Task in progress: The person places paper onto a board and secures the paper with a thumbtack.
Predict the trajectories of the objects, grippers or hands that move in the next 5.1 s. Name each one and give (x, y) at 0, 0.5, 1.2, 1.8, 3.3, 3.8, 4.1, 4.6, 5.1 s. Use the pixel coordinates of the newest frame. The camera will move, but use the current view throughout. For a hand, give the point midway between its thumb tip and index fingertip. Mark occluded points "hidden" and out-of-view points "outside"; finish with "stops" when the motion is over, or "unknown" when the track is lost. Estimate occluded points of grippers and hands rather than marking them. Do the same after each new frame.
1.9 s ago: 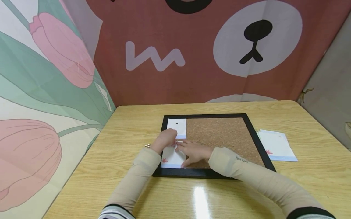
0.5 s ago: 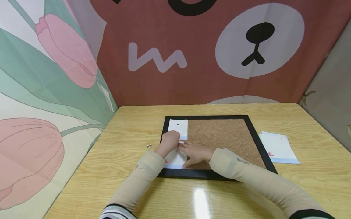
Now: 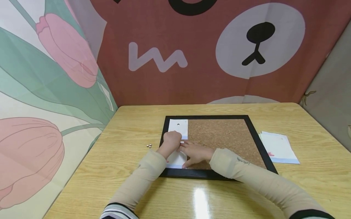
left hand: (178, 144) (178, 145) (178, 151) (173, 160) stops
right hand: (181, 159) (180, 159) (181, 159) (181, 160) (188, 155) (191, 150) (196, 148) (205, 144) (214, 141)

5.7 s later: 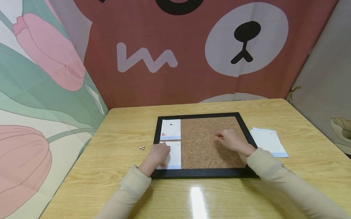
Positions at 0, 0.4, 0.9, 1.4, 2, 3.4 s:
right hand: (216, 137) (222, 136) (230, 134) (237, 132) (247, 133) (268, 144)

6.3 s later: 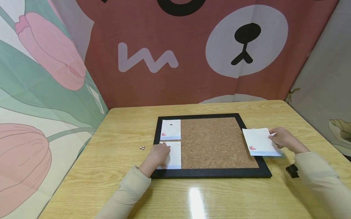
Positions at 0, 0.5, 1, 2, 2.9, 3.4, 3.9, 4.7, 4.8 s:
white note paper with pink flower and blue border: hidden (255, 142) (250, 142) (240, 144) (233, 143) (229, 144) (224, 145) (219, 145) (219, 145)

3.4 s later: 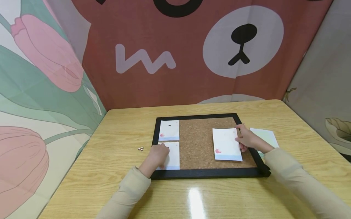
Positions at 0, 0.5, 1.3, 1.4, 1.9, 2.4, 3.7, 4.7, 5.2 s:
white note paper with pink flower and blue border: (227, 144) (223, 145) (217, 145) (217, 146) (213, 147) (211, 148) (202, 150) (196, 152) (193, 153)
right hand: (237, 132) (233, 133) (228, 133) (227, 134) (223, 135) (220, 136) (211, 138) (204, 141) (202, 142)

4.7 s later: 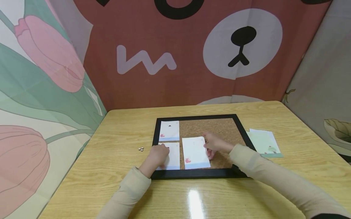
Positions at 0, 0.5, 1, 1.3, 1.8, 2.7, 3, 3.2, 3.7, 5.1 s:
left hand: (164, 162) (164, 161) (165, 163) (166, 164) (173, 160) (186, 152) (186, 153) (186, 153) (185, 155) (179, 158)
right hand: (204, 141) (202, 142) (201, 143) (202, 143) (201, 143) (200, 146) (199, 147) (200, 149) (198, 153) (198, 154)

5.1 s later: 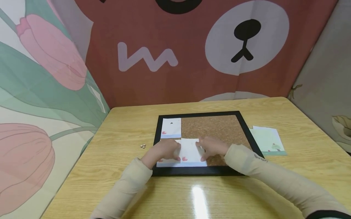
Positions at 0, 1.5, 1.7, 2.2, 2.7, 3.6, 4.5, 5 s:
left hand: (180, 156) (156, 143) (152, 144) (146, 148) (144, 148) (144, 145) (154, 146) (156, 143)
right hand: (199, 152) (200, 153) (200, 154) (200, 154) (198, 152) (191, 155) (197, 154) (197, 154)

